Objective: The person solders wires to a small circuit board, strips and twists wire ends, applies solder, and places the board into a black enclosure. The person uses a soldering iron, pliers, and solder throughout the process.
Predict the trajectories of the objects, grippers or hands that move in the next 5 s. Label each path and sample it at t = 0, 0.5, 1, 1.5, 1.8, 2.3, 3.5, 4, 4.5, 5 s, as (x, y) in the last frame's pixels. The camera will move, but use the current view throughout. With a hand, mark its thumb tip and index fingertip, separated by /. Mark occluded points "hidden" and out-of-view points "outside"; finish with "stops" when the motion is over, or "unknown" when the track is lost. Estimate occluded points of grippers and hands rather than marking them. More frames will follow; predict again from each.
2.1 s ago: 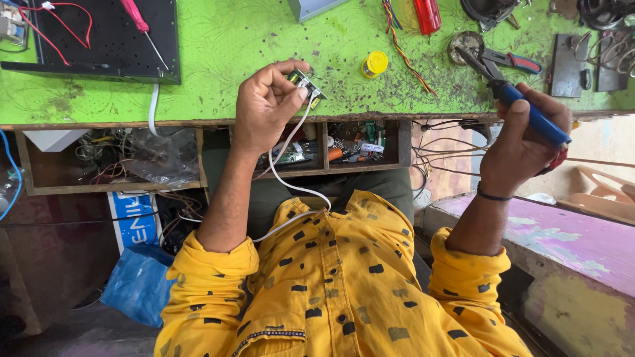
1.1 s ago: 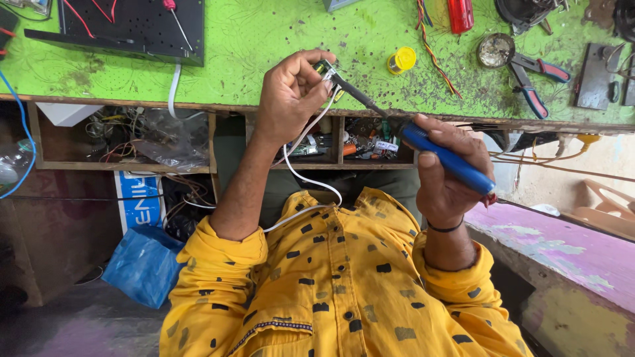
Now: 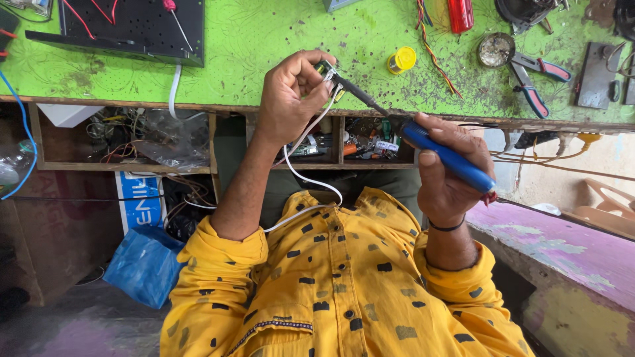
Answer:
blue-handled soldering iron: (422, 139) (420, 137) (420, 137) (428, 138) (434, 139) (388, 64) (472, 110) (554, 149) (507, 140) (495, 131)
left hand: (329, 85)/(322, 82) (329, 86)/(325, 80) (329, 85)/(324, 78) (327, 84)/(323, 78) (327, 86)/(318, 86) (328, 87)/(329, 67) (321, 86)/(318, 90) (322, 85)/(319, 89) stops
right hand: (422, 149)/(434, 135) (422, 148)/(434, 134) (423, 148)/(433, 134) (436, 156)/(449, 139) (444, 158)/(459, 140) (366, 93)/(353, 77) (452, 125)/(453, 127) (582, 183)/(577, 151) (532, 148)/(534, 137) (518, 139)/(526, 132)

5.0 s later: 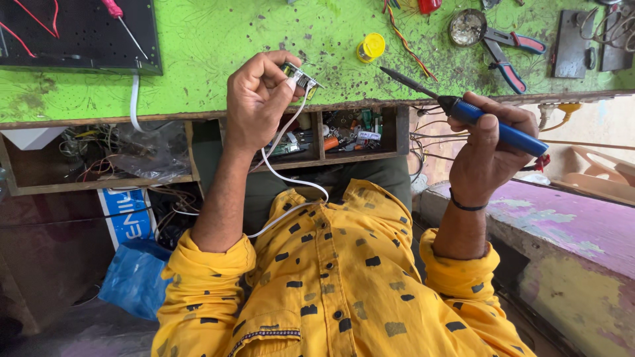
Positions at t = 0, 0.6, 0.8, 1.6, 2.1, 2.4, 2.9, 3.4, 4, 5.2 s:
blue-handled soldering iron: (468, 113) (462, 116) (458, 120) (357, 151) (355, 146) (355, 147) (363, 154) (361, 148) stops
right hand: (491, 120)/(500, 110) (489, 121)/(492, 114) (490, 126)/(496, 116) (406, 143)/(419, 128) (404, 141)/(419, 125) (404, 140)/(418, 125) (416, 146)/(432, 128) (411, 145)/(422, 127) stops

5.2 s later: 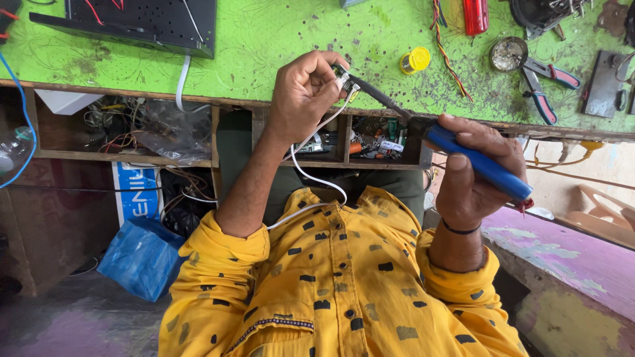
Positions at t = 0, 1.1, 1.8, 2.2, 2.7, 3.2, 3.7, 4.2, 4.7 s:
blue-handled soldering iron: (444, 139) outside outside stops
small green circuit board: (344, 80) (340, 84) (387, 116) (473, 191) outside (413, 141) (332, 96) outside (295, 6)
white cable: (312, 178) (310, 172) (345, 191) (386, 200) (537, 162) (378, 284) (371, 177) (367, 104) (393, 120)
left hand: (335, 84)/(332, 86) (331, 83)/(327, 86) (362, 122)/(354, 117) (388, 203)/(389, 133) (321, 257)/(319, 247) (402, 156)/(416, 85) (337, 101)/(336, 47) outside outside
right hand: (455, 153)/(469, 138) outside (608, 134)/(632, 118) (419, 182)/(494, 167) outside (364, 167)/(456, 88) (369, 186)/(354, 180) (459, 173)/(441, 168) (476, 195)/(475, 198)

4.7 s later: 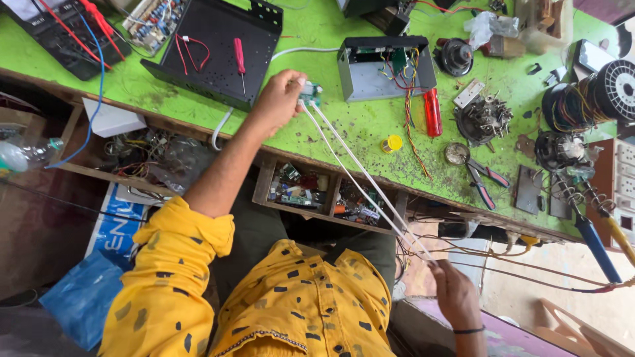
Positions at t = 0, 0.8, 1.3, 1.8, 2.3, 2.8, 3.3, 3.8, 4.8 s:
small green circuit board: (309, 94) (305, 96) (298, 92) (309, 93) (366, 107) hidden hidden hidden hidden
white cable: (369, 186) (372, 193) (383, 174) (382, 177) (380, 139) (384, 130) (359, 114) (354, 107) (364, 113)
black and grey enclosure with coloured wires: (386, 67) (386, 67) (386, 67) (386, 67) (386, 67) (378, 70) (350, 79) (337, 66) (345, 84)
small yellow container: (392, 144) (392, 144) (392, 144) (392, 144) (392, 144) (439, 124) (418, 133) stops
left hand: (304, 80)/(308, 80) (325, 138)/(328, 100) (318, 118)/(313, 110) (320, 116)/(311, 112) (374, 122)/(366, 119) (373, 114)/(364, 112) (342, 100)/(339, 91) (335, 100)/(333, 92) (342, 109)/(333, 113)
right hand: (436, 265)/(435, 270) (441, 269)/(441, 263) (462, 249)/(465, 267) (438, 254)/(433, 261) (367, 163)/(388, 138) (382, 149)/(396, 133) (364, 135)/(364, 110) (365, 118)/(366, 96) (366, 113)/(374, 107)

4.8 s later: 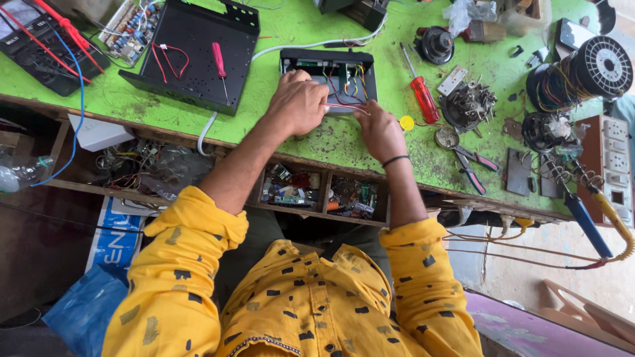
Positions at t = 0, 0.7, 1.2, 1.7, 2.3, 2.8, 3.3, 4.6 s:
white cable: (349, 108) (359, 137) (359, 171) (365, 173) (367, 156) (365, 148) (377, 149) (367, 206)
red and grey handled pliers: (470, 164) (470, 164) (470, 164) (470, 164) (470, 164) (482, 156) (529, 161) (362, 131)
black and grey enclosure with coloured wires: (328, 80) (328, 82) (326, 79) (325, 75) (324, 68) stops
left hand: (327, 106)/(319, 110) (317, 101)/(313, 97) (319, 77)/(311, 82) unknown
right hand: (351, 108)/(359, 102) (364, 171)/(372, 143) (367, 261)/(374, 250) (385, 263)/(395, 243) (472, 221)/(471, 212) (483, 160)/(491, 162) (527, 187)/(514, 195) (355, 139)/(369, 142)

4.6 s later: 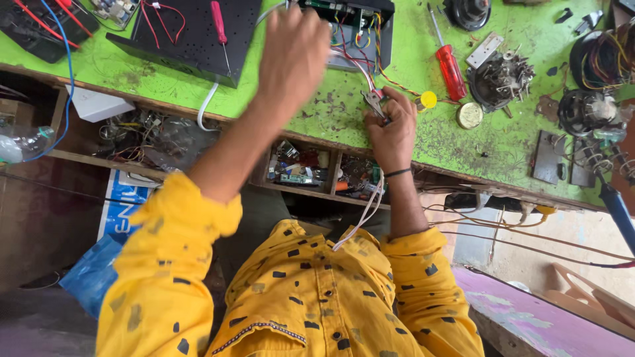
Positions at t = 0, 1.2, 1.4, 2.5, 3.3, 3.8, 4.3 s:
small green circuit board: hidden hidden (311, 42) (312, 88) (301, 84) (300, 58) (299, 57)
white cable: (378, 188) (387, 172) (381, 157) (377, 167) (360, 158) (347, 124) (343, 115)
red and grey handled pliers: (377, 107) (378, 117) (381, 117) (412, 44) stops
black and grey enclosure with coloured wires: (345, 36) (344, 40) (343, 40) (331, 68) (332, 62) (326, 36) (327, 33)
left hand: (334, 50)/(326, 38) (305, 37)/(312, 43) (307, 32)/(317, 31) (313, 91)/(289, 55) (291, 96)/(293, 69) (299, 92)/(296, 61) (297, 92)/(293, 54)
right hand: (369, 116)/(385, 120) (365, 130)/(393, 130) (371, 125)/(395, 129) (326, 101)/(326, 83) (317, 98)/(316, 81) (317, 90)/(313, 72) (317, 89)/(313, 72)

